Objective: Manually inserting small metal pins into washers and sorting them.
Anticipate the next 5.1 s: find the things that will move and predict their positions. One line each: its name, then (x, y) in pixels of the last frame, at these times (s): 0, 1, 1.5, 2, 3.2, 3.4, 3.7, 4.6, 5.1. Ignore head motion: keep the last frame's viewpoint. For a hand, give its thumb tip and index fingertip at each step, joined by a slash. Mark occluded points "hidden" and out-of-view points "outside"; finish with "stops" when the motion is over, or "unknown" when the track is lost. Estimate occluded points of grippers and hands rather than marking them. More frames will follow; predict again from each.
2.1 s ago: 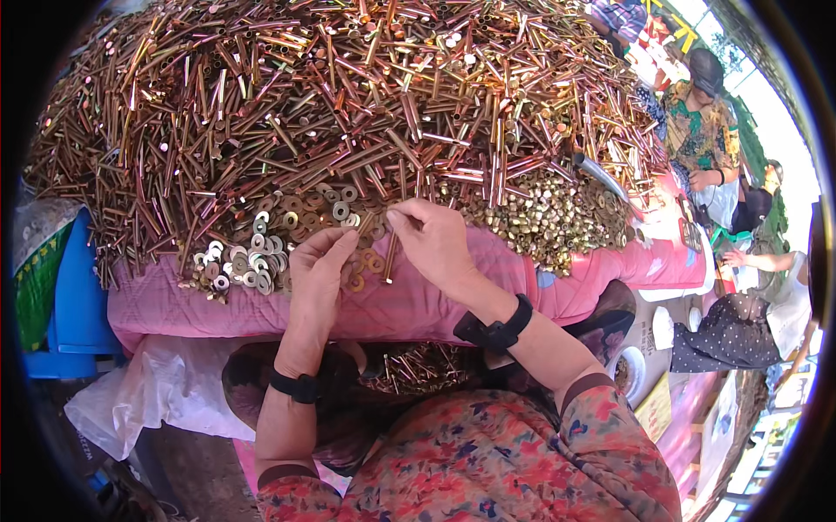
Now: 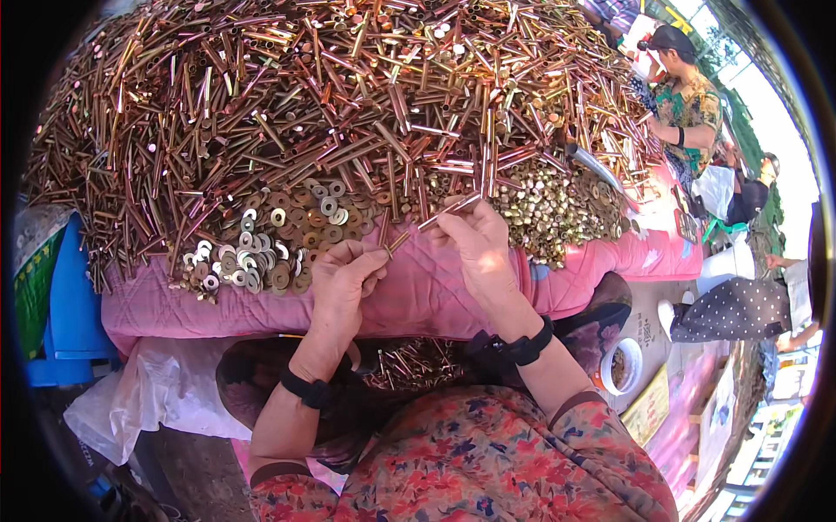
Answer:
brass-colored bolt: (397, 243) (406, 239) (403, 242) (418, 259) (407, 272) (410, 270) (406, 275) (408, 274) (411, 280)
left hand: (383, 250)/(379, 252) (386, 243)/(393, 251) (385, 245)/(386, 259) (401, 259)/(399, 265) (393, 270)/(390, 272) (396, 270)/(392, 272) (394, 273)/(390, 278) (396, 272)/(391, 274) (401, 276)/(395, 278)
right hand: (444, 216)/(448, 206) (502, 240)/(506, 237) (507, 249)/(507, 244) (450, 252)/(447, 239) (424, 265)/(428, 270) (423, 265)/(428, 264) (422, 273)/(424, 274) (421, 270)/(430, 272) (423, 271)/(432, 277)

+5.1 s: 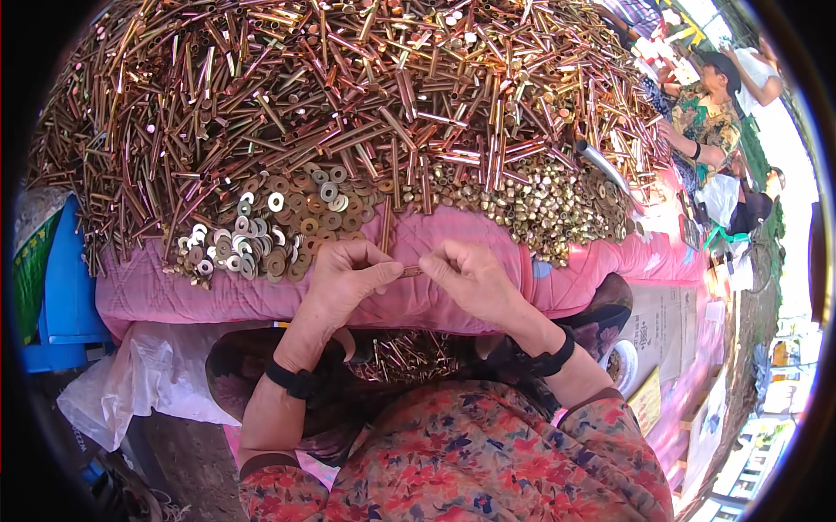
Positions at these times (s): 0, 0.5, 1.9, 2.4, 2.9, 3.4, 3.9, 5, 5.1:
brass-colored bolt: (385, 226) (385, 226) (324, 201) (345, 209) (367, 227) (358, 217) (360, 219) (421, 259) (422, 246)
left hand: (400, 267)/(393, 269) (403, 264)/(396, 266) (317, 210)/(323, 204) (340, 221)/(345, 216) (358, 228)/(360, 232) (352, 224)/(353, 232) (353, 228)/(354, 230) (399, 253)/(401, 258) (399, 253)/(399, 255)
right hand: (423, 263)/(431, 269) (429, 257)/(435, 274) (373, 225)/(378, 210) (383, 206)/(391, 200) (397, 217)/(402, 214) (398, 177)/(417, 165) (442, 197)/(447, 178) (443, 258)/(445, 247) (484, 244)/(490, 237)

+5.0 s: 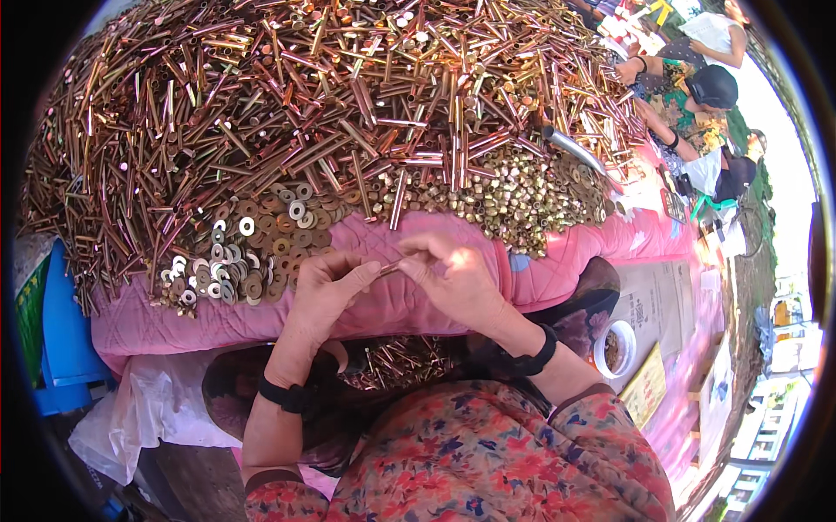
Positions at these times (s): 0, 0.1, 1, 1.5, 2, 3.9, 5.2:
brass-colored bolt: (387, 269) (385, 257) (389, 257) (377, 252) (382, 250) (372, 260) (374, 255)
left hand: (371, 263)/(374, 267) (370, 263)/(371, 265) (371, 259)/(368, 260) (359, 255)/(356, 258) (364, 253)/(360, 256) (348, 260)/(345, 263) (356, 254)/(351, 261)
right hand: (416, 263)/(416, 251) (457, 244)/(462, 236) (485, 230)/(488, 222) (537, 254)/(546, 219) (501, 228)/(518, 191) (396, 257)/(388, 246) (396, 245)/(397, 251)

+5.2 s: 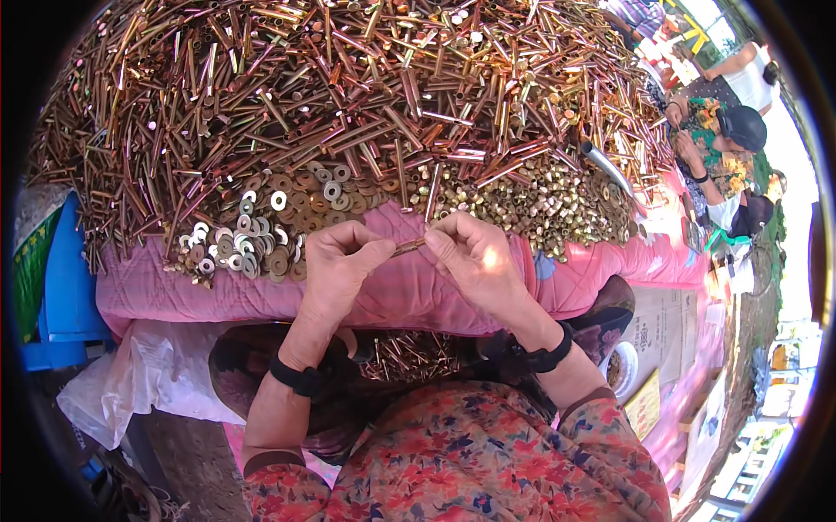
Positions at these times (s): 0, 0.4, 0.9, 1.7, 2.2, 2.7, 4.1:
brass-colored bolt: (408, 247) (397, 251) (413, 253) (421, 256) (444, 314) hidden hidden
brass-colored bolt: (401, 174) (401, 174) (401, 174) (401, 174) (401, 174) (401, 179) (386, 225)
left hand: (390, 243)/(383, 250) (386, 242)/(375, 253) (393, 248)/(386, 254) (403, 249)/(396, 255) (419, 287)/(414, 288) (405, 208)/(392, 183) (376, 232)/(379, 233)
right hand: (431, 239)/(431, 245) (433, 247)/(430, 233) (434, 241)/(431, 248) (442, 239)/(441, 254) (435, 250)/(447, 262) (453, 209)/(463, 218) (408, 213)/(406, 206)

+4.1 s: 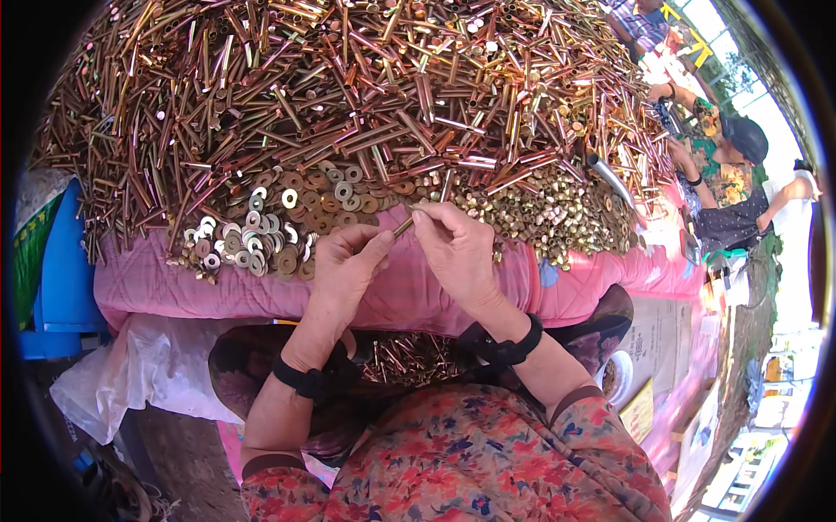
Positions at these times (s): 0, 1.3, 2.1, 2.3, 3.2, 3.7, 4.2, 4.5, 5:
brass-colored bolt: (402, 227) (405, 227) (416, 220) (395, 212) (419, 255) (424, 256) (425, 263) stops
left hand: (389, 234)/(391, 236) (388, 232)/(387, 232) (408, 234)/(415, 225) (387, 226)/(393, 221) (406, 252)/(402, 256) (405, 254)/(401, 259) (412, 264)/(407, 265) stops
right hand: (421, 217)/(419, 210) (450, 195)/(447, 195) (402, 256)/(402, 249) (445, 266)/(449, 256) (450, 249)/(444, 234) (445, 254)/(438, 243) (442, 250)/(447, 255) (435, 259)/(445, 262) (441, 251)/(449, 263)

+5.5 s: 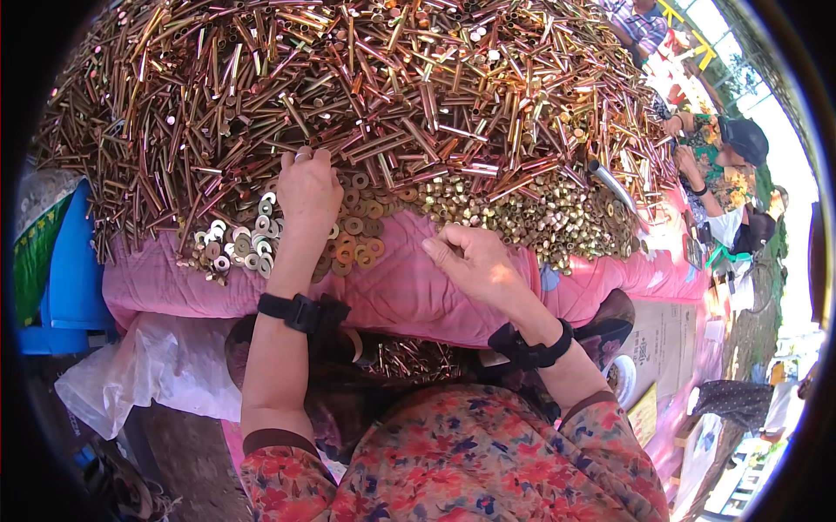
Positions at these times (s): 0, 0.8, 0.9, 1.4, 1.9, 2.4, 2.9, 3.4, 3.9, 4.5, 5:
brass-colored bolt: hidden (358, 190) (365, 201) (384, 214) (372, 196) (373, 195) (375, 202) (391, 214) (385, 228) (382, 216) (381, 223)
copper-colored metal sleeve: hidden hidden hidden hidden hidden (451, 142) (427, 170) (433, 189) (399, 220) hidden hidden
left hand: (331, 171)/(324, 161) (335, 210)/(347, 199) (345, 210)/(356, 205) (372, 220)/(374, 225) (355, 211)/(355, 216) (355, 210)/(355, 214) (353, 213)/(354, 219) (368, 221)/(368, 224) (374, 214)/(379, 207) (361, 224)/(360, 222) (359, 227)/(357, 228)
right hand: (430, 245)/(442, 255) (388, 223)/(397, 216) (402, 209)/(410, 208) (394, 220)/(401, 217) (426, 157)/(438, 144) (431, 175)/(435, 169) (433, 165)/(437, 161) (445, 179)/(451, 164) (408, 211)/(410, 200) (440, 219)/(442, 212) (428, 224)/(430, 218)

